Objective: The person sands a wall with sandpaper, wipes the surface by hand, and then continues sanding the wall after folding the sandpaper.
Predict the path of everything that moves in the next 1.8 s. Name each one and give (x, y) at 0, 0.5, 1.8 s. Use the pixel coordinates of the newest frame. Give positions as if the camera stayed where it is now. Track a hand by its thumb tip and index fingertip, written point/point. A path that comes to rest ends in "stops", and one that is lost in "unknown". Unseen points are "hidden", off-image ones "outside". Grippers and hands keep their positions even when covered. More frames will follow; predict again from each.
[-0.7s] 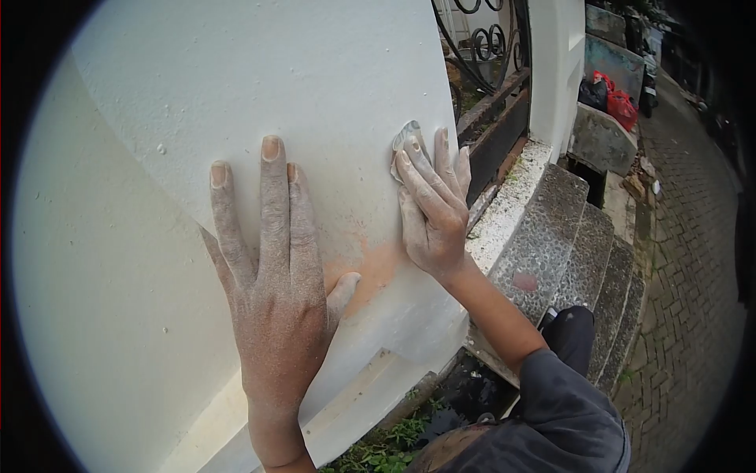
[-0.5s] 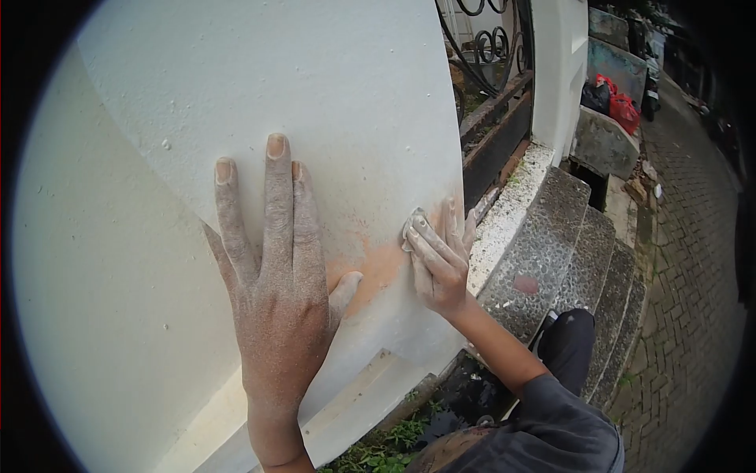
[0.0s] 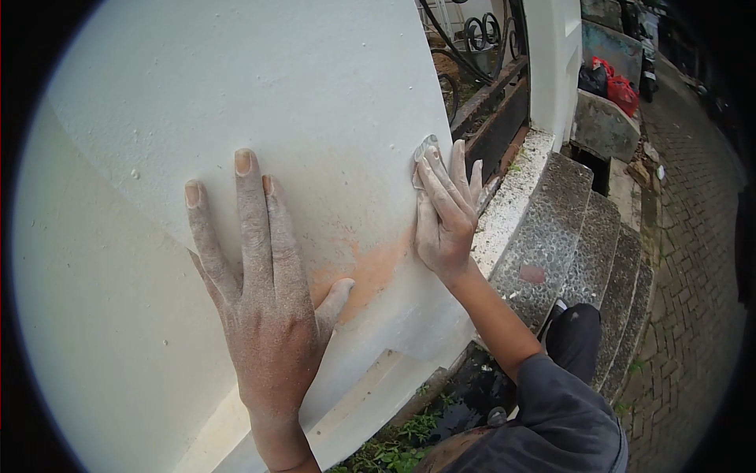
folded gray sandpaper: (424, 157) (405, 249) (409, 178)
right hand: (420, 191)/(412, 167) (405, 265)/(397, 249) (409, 217)/(398, 194)

